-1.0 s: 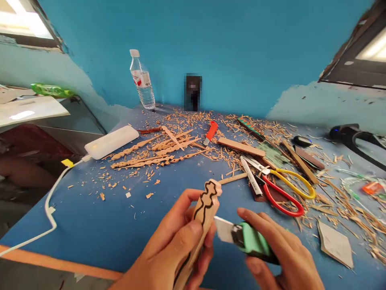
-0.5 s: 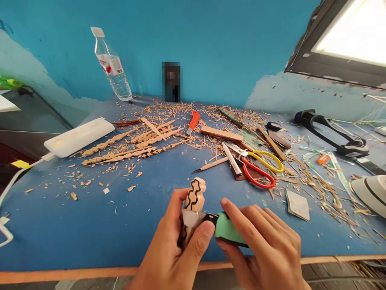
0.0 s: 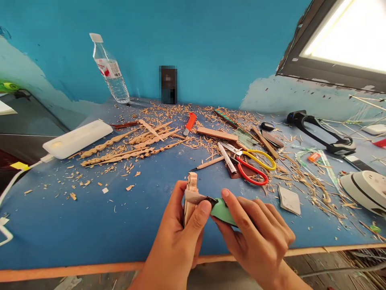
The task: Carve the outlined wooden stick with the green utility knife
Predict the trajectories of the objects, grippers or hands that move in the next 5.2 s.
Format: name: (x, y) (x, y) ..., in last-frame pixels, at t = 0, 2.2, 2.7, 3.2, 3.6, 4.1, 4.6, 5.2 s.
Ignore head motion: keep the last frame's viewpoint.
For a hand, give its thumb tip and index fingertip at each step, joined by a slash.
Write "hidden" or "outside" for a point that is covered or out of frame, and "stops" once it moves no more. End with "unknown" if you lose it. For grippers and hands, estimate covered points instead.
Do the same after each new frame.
wooden stick with black outline: hidden (160, 156) (163, 159) (160, 180) (189, 226) (195, 231) (190, 211) (192, 221)
green utility knife: (224, 212) hidden (209, 192) (231, 177) (248, 205) (235, 217) (228, 204) (229, 203)

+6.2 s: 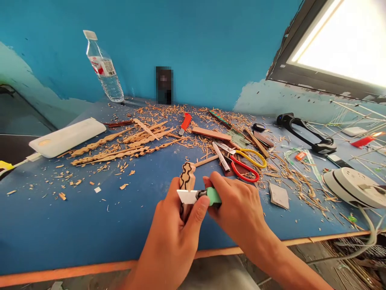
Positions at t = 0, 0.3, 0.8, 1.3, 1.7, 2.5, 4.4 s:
wooden stick with black outline: (185, 209) (179, 202) (176, 209) (178, 217) (176, 225) (179, 205) (174, 212)
green utility knife: (212, 197) (204, 186) (211, 195) (209, 202) (209, 204) (203, 187) (199, 192)
left hand: (206, 192)/(196, 206) (196, 180)/(189, 194) (210, 194)/(188, 193) (220, 214)/(187, 215) (219, 218)/(185, 216) (208, 187)/(191, 196) (196, 189)/(184, 196)
right hand: (206, 188)/(209, 192) (208, 181)/(204, 180) (202, 191)/(208, 195) (195, 195)/(210, 202) (202, 200)/(210, 204) (199, 174)/(200, 182) (193, 178)/(198, 188)

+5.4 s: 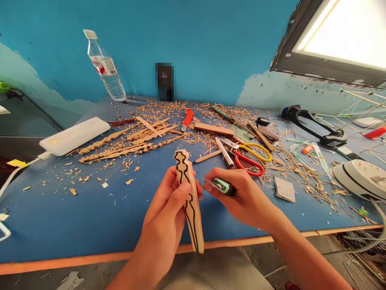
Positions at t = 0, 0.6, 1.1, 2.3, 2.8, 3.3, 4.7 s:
wooden stick with black outline: (191, 200) (184, 209) (183, 211) hidden (188, 202) (161, 209) (169, 186)
green utility knife: (222, 186) (215, 192) (215, 197) (216, 191) (217, 198) (254, 160) (226, 188)
left hand: (190, 177)/(191, 175) (212, 194)/(201, 186) (217, 197)/(202, 192) unknown
right hand: (207, 190)/(210, 196) (205, 186)/(210, 191) (204, 196)/(206, 197) (207, 196)/(207, 198) (207, 201)/(203, 202) (239, 157)/(237, 160) unknown

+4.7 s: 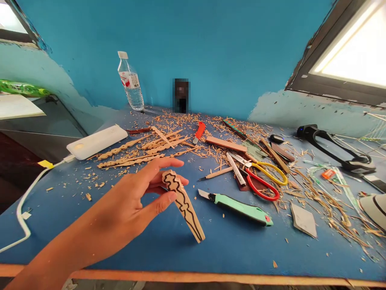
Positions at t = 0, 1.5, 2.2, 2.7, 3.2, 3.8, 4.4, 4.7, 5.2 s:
wooden stick with black outline: (184, 206) (191, 217) (203, 216) (191, 214) (184, 213) (192, 224) (197, 227) (196, 237) (196, 235)
green utility knife: (238, 208) (238, 208) (238, 208) (228, 204) (247, 204) (234, 222) (240, 228) (248, 236) (241, 231)
left hand: (176, 188)/(178, 165) (178, 192)/(187, 174) (204, 209)/(206, 191) (206, 205)/(193, 190) (196, 205)/(202, 197) (228, 251)/(201, 201) (231, 252)/(202, 200) (242, 275)/(211, 216) (219, 224)/(211, 225)

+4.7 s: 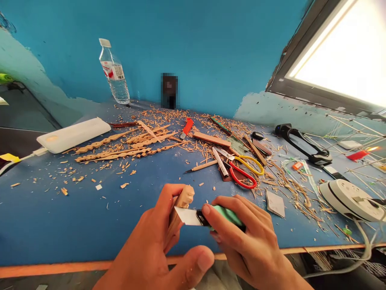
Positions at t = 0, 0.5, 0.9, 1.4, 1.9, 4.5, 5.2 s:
wooden stick with black outline: (176, 217) (176, 217) (177, 222) (177, 225) (173, 209) (165, 223) (182, 178)
green utility knife: (224, 216) (219, 213) (220, 211) (221, 214) (213, 202) (225, 193) (235, 165)
left hand: (212, 242)/(193, 201) (198, 205)/(193, 209) (206, 204)/(193, 205) (203, 212)/(192, 215) (189, 195)/(187, 195) unknown
right hand: (220, 226)/(202, 213) (214, 220)/(194, 202) (216, 218)/(197, 206) (217, 226)/(198, 210) (211, 206)/(188, 193) unknown

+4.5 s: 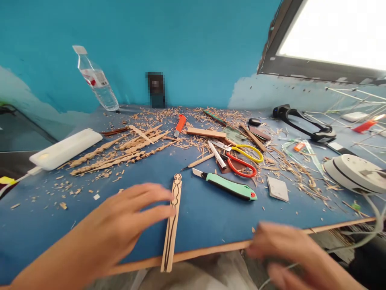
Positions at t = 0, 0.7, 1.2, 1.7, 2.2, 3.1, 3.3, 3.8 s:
wooden stick with black outline: (172, 222) (183, 176) (182, 188) (188, 131) (184, 121) (175, 110) (175, 110) (184, 135)
green utility knife: (227, 185) (234, 156) (217, 185) (209, 122) (205, 120) (198, 116) (193, 111) hidden

